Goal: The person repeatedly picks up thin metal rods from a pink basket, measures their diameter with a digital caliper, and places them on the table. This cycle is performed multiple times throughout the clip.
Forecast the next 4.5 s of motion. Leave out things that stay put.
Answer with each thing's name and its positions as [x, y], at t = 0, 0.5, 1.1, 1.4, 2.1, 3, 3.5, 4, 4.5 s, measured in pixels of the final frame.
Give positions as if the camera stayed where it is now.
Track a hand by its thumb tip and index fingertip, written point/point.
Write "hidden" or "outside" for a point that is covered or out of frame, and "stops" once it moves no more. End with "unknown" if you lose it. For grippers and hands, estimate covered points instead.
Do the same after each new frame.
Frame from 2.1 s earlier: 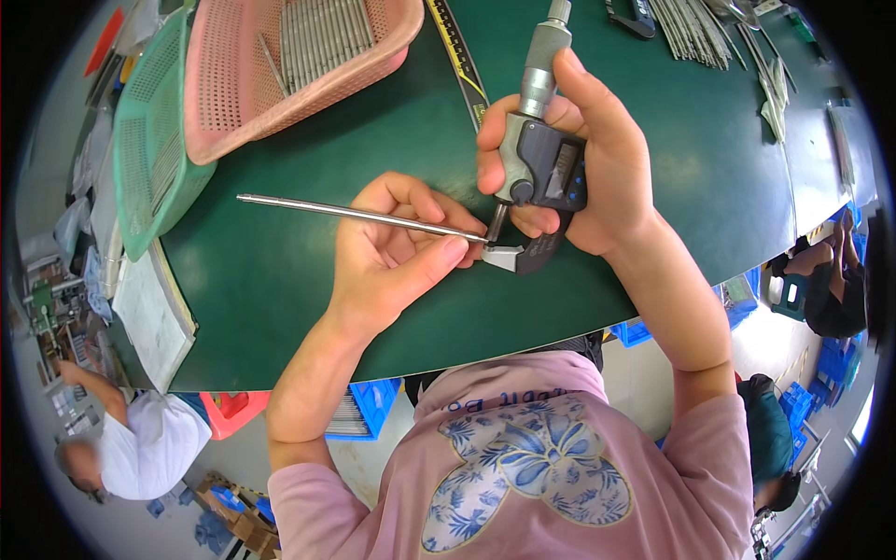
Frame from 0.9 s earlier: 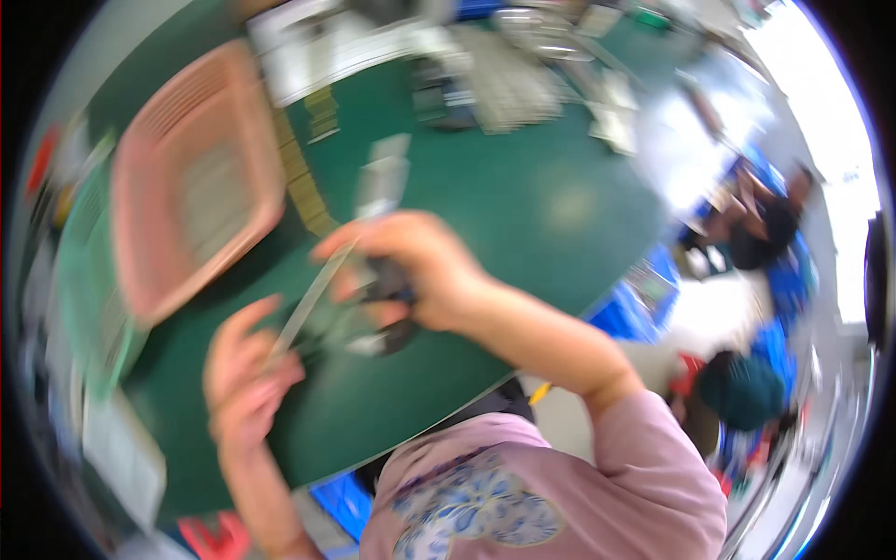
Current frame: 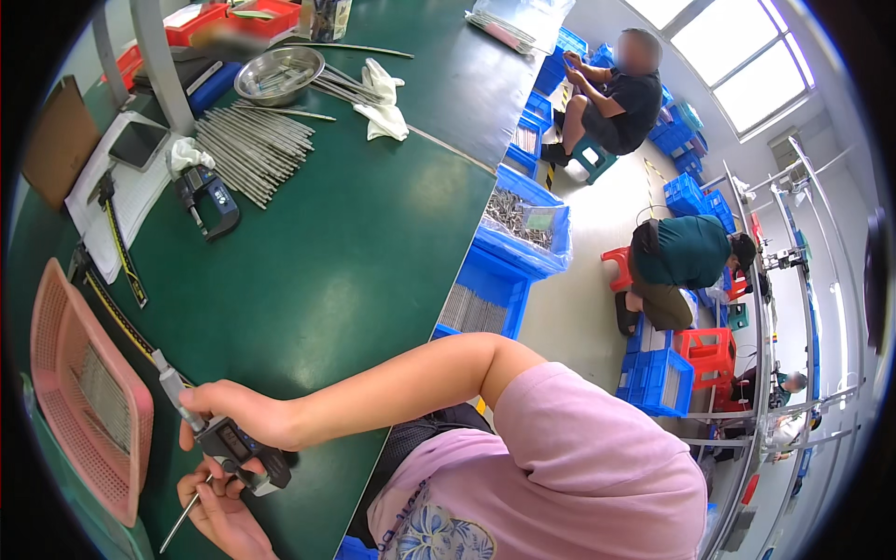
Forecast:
digital micrometer: [224, 441] [224, 431] [223, 426] [217, 417] [225, 418] [228, 417] [232, 414] [228, 424] [233, 416]
thin metal rod: [186, 512] [200, 507] [206, 504] [195, 496] [196, 490] [198, 489] [203, 497] stops
left hand: [195, 483]/[201, 471] [215, 489]/[218, 478] [235, 486]/[224, 477] [230, 476]/[225, 473] [237, 475]/[231, 465] [236, 473]/[232, 467] [243, 482]/[232, 472] stops
right hand: [187, 390]/[202, 447] [192, 359]/[203, 443] [190, 359]/[203, 439] [194, 347]/[200, 427] [198, 342]/[191, 419] [190, 342]/[199, 419] [193, 345]/[196, 419] [180, 347]/[197, 426] [194, 341]/[198, 423]

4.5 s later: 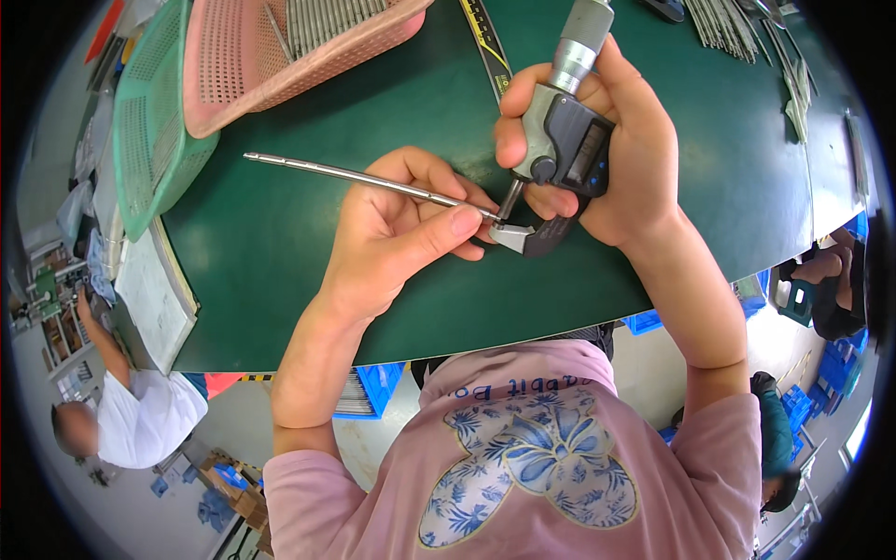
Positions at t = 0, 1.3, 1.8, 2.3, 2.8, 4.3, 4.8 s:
digital micrometer: [566, 140] [557, 142] [556, 142] [575, 135] [580, 117] [579, 84] [582, 51]
thin metal rod: [374, 181] [370, 196] [378, 191] [123, 108] [210, 85] hidden hidden
thin metal rod: [279, 32] [279, 32] [279, 32] [279, 32] hidden hidden [200, 4]
left hand: [470, 212]/[454, 191] [464, 223]/[447, 197] [456, 208]/[451, 191] [152, 156]/[164, 139] [201, 108]/[204, 97] [332, 6]/[322, 6] outside
right hand: [607, 37]/[514, 98] [593, 34]/[505, 105] [583, 27]/[496, 112] [617, 39]/[536, 88] [618, 20]/[540, 66] [595, 45]/[529, 40] [585, 21]/outside

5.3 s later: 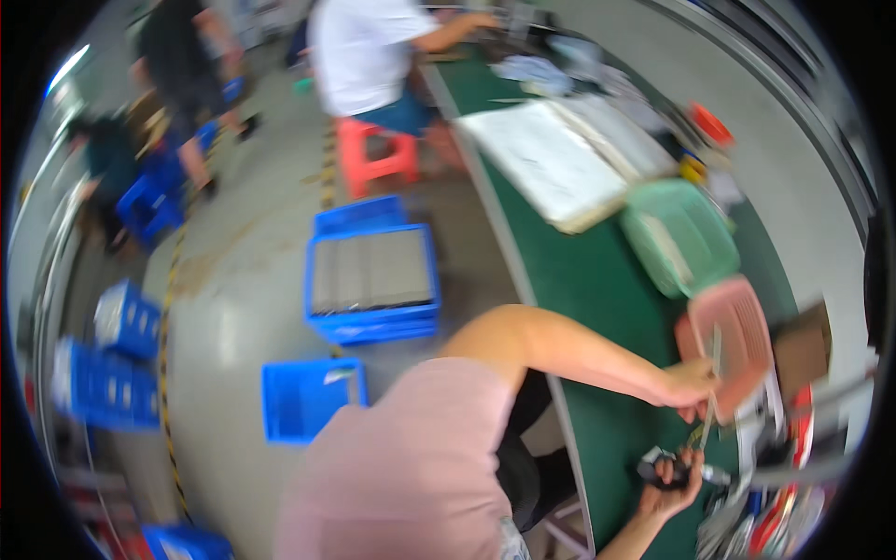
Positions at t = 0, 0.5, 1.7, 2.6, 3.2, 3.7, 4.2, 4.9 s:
thin metal rod: [713, 385] [698, 394] [674, 403] stops
left hand: [718, 383]/[718, 388] [693, 428]/[689, 430] [673, 432]/[659, 433] [665, 438]/[662, 431] [658, 444]/[663, 432] [649, 448]/[656, 441] stops

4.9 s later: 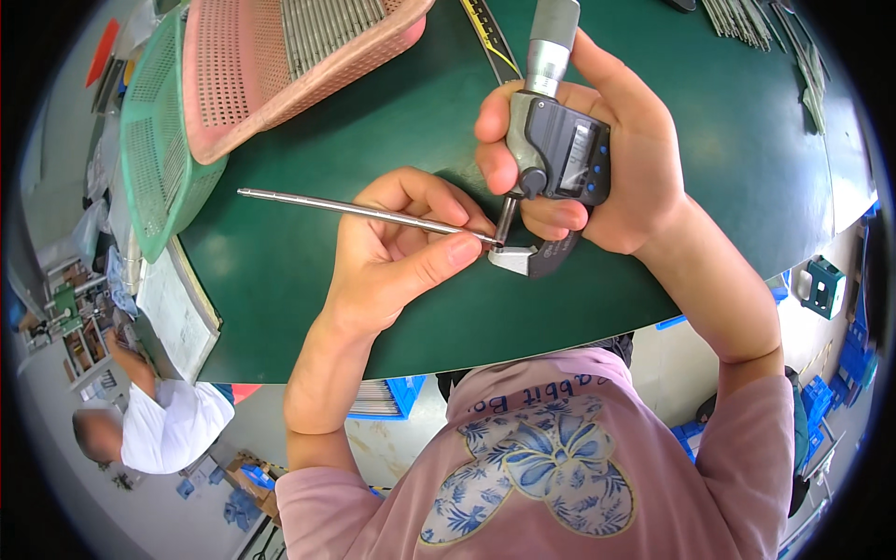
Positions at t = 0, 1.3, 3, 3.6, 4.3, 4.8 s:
right hand: [576, 38]/[489, 127] [581, 27]/[486, 130] [594, 20]/[492, 136] [609, 22]/[501, 136] [603, 25]/[499, 131] [602, 19]/[491, 133]

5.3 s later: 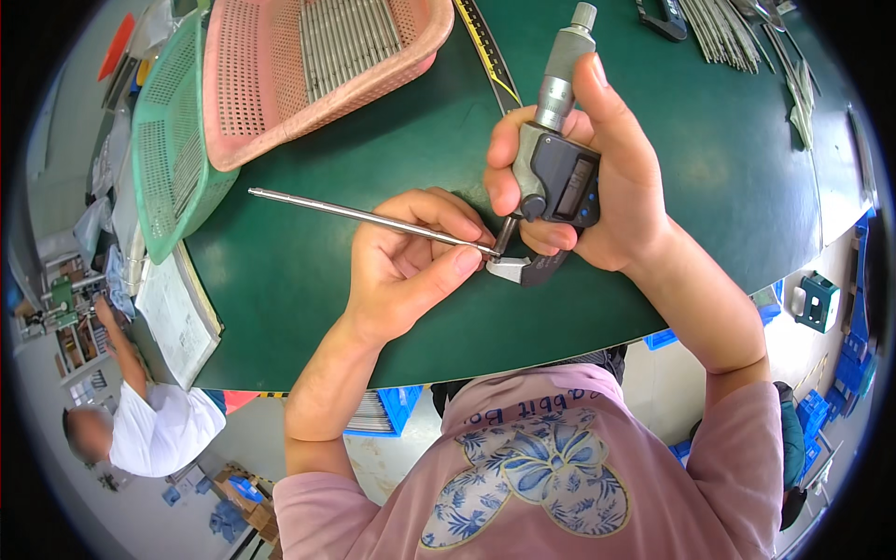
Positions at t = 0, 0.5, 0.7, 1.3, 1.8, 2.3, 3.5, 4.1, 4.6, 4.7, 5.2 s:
digital micrometer: [557, 176] [556, 173] [558, 176] [542, 176] [494, 202] hidden [499, 176] [523, 191] [576, 160] [586, 156] [577, 162]
thin metal rod: [375, 218] [376, 221] [377, 222] [373, 223] [797, 111] [786, 59] hidden hidden hidden hidden hidden
thin metal rod: hidden hidden hidden hidden hidden hidden [312, 63] [349, 137] [350, 196] [363, 196] [379, 196]
left hand: [471, 257]/[469, 234] [473, 255]/[467, 233] [472, 258]/[471, 234] [461, 253]/[456, 233] [807, 181]/[786, 179] [798, 89]/[794, 98] [322, 48]/[313, 68] [311, 118]/[347, 134] [446, 213]/[435, 190] [458, 216]/[444, 195] [476, 230]/[461, 204]
right hand: [596, 58]/[499, 156] [588, 62]/[503, 153] [590, 57]/[506, 160] [579, 68]/[495, 158] [501, 91]/[447, 154] [450, 97]/[402, 170] [555, 101]/[460, 141] [506, 158]/[490, 161] [628, 50]/[531, 141] [640, 45]/[533, 129] [621, 57]/[530, 133]

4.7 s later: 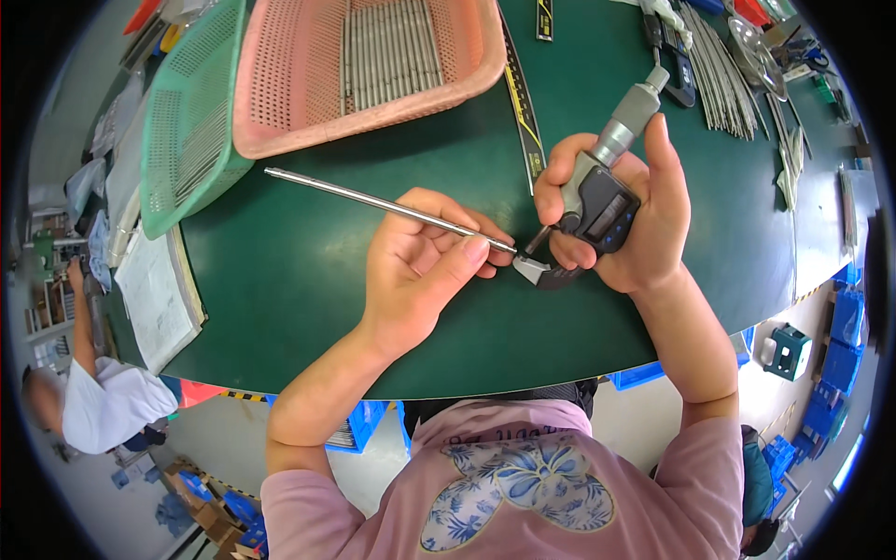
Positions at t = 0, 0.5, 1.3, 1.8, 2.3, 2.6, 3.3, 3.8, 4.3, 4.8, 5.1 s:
digital micrometer: [599, 203] [591, 207] [587, 207] [585, 209] [575, 205] [576, 206] [580, 211] [575, 212] [580, 213] stops
thin metal rod: [392, 207] [407, 211] [409, 210] [413, 214] [412, 215] [414, 221] [414, 225] [409, 233] stops
left hand: [480, 241]/[468, 220] [491, 256]/[481, 231] [490, 255]/[479, 231] [492, 258]/[477, 232] [494, 256]/[476, 236] [492, 262]/[475, 234] [498, 264]/[477, 239] [494, 275]/[477, 244] [495, 274]/[480, 249] [495, 271]/[477, 253] [496, 264]/[479, 250]
right hand: [659, 113]/[560, 174] [642, 121]/[556, 177] [643, 119]/[546, 182] [639, 116]/[546, 192] [622, 119]/[536, 175] [612, 126]/[539, 177] [625, 119]/[535, 191] [610, 125]/[535, 185] [615, 121]/[534, 193] [624, 122]/[535, 197] [624, 117]/[536, 196]

